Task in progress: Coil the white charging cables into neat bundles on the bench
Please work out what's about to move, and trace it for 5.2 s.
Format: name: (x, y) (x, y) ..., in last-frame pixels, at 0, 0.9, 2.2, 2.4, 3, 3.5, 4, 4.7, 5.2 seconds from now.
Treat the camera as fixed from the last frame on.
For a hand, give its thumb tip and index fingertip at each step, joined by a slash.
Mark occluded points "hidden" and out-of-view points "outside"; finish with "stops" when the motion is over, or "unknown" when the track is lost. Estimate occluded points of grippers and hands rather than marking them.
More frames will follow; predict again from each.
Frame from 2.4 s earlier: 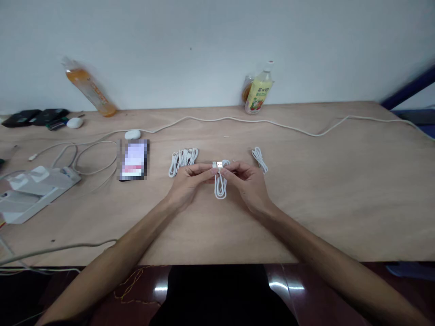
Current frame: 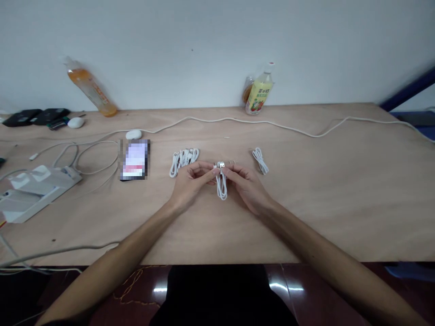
left hand: (224, 170)/(216, 171) (213, 159)/(211, 163) (223, 171)/(215, 173) (222, 171)/(216, 170) (222, 169)/(217, 169) (224, 171)/(217, 172) stops
right hand: (219, 168)/(216, 174) (226, 164)/(211, 170) (216, 173)/(218, 175) (217, 173)/(219, 174) (219, 170)/(222, 173) (218, 173)/(223, 175) stops

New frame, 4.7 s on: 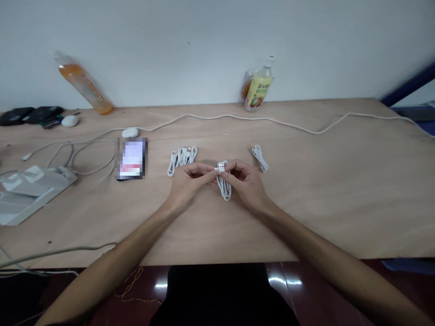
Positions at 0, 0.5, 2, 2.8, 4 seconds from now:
white charging cable: (224, 181) (224, 180) (219, 178) (214, 174) (218, 186)
left hand: (223, 171)/(217, 173) (224, 171)/(217, 173) (216, 163)/(216, 160) (215, 161)/(214, 183) (227, 176)/(212, 192)
right hand: (216, 173)/(224, 176) (215, 174)/(224, 175) (222, 165)/(220, 168) (214, 180)/(210, 161) (220, 174)/(228, 187)

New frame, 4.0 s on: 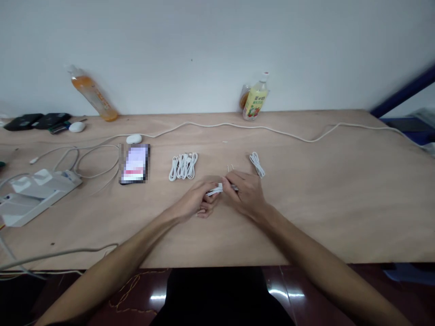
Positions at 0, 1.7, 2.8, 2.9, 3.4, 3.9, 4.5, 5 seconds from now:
right hand: (219, 178)/(227, 191) (221, 177)/(224, 189) (222, 179)/(225, 191) (222, 179)/(226, 192) (225, 174)/(228, 191) stops

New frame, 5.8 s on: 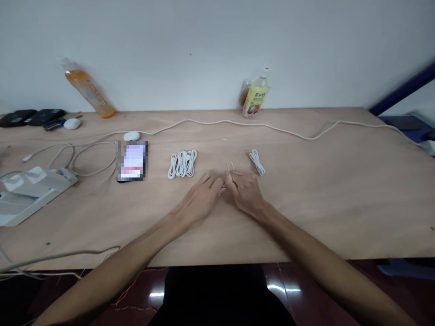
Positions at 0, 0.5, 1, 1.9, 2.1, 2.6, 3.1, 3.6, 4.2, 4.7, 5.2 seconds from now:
white charging cable: (224, 187) (224, 187) (221, 192) (223, 190) (225, 182) (210, 163) (205, 161) (210, 161) (217, 167) (219, 173) (221, 172)
white twist tie: (230, 166) (230, 166) (230, 166) (230, 166) (229, 166) (229, 167) (215, 169) (214, 170) (214, 173) (213, 175) hidden
left hand: (225, 188)/(223, 193) (228, 185)/(229, 196) (230, 181)/(224, 200) (232, 184)/(219, 199) (227, 178)/(217, 194) (214, 160)/(203, 179) (210, 158)/(201, 177) (213, 162)/(206, 181) (219, 168)/(211, 186) (222, 170)/(211, 188) (223, 171)/(210, 190)
right hand: (224, 172)/(229, 192) (226, 173)/(228, 191) (224, 174)/(227, 191) (222, 175)/(226, 191) (234, 164)/(227, 177) (229, 169)/(229, 171) (218, 170)/(220, 175) (216, 173)/(220, 178) (217, 174)/(218, 178) (215, 175)/(221, 179) (213, 175)/(220, 167)

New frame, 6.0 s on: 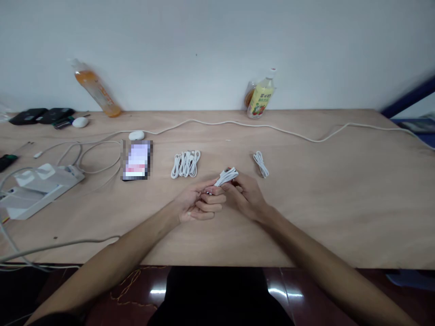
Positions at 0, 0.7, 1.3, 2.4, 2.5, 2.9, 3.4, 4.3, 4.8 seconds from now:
left hand: (225, 180)/(206, 192) (224, 177)/(223, 177) (222, 176)/(219, 177) (215, 175)/(224, 171) (217, 178)/(224, 170) (224, 174)/(219, 168) (223, 171)/(225, 170) (224, 171)/(215, 158) (216, 175)/(226, 171)
right hand: (219, 182)/(223, 188) (222, 171)/(225, 182) (220, 171)/(223, 180) (223, 171)/(225, 179) (223, 170)/(226, 178) (222, 173)/(222, 182) (221, 171)/(224, 181) (219, 175)/(219, 184) (221, 170)/(224, 181)

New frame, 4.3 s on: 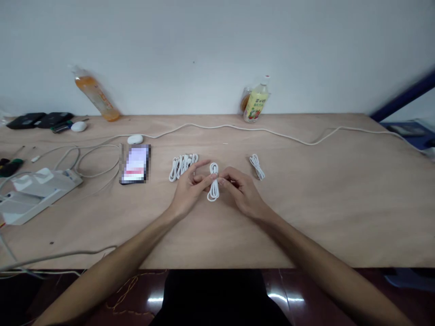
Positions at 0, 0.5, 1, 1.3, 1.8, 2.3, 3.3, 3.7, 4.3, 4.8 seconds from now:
white charging cable: (213, 182) (217, 180) (221, 175) (215, 177) stops
left hand: (221, 174)/(213, 161) (213, 178)/(223, 174) (218, 181)/(221, 177) (219, 176)/(216, 175) (221, 172)/(215, 176) (216, 173)/(211, 176) (214, 174)/(208, 176) (216, 176)/(210, 177) stops

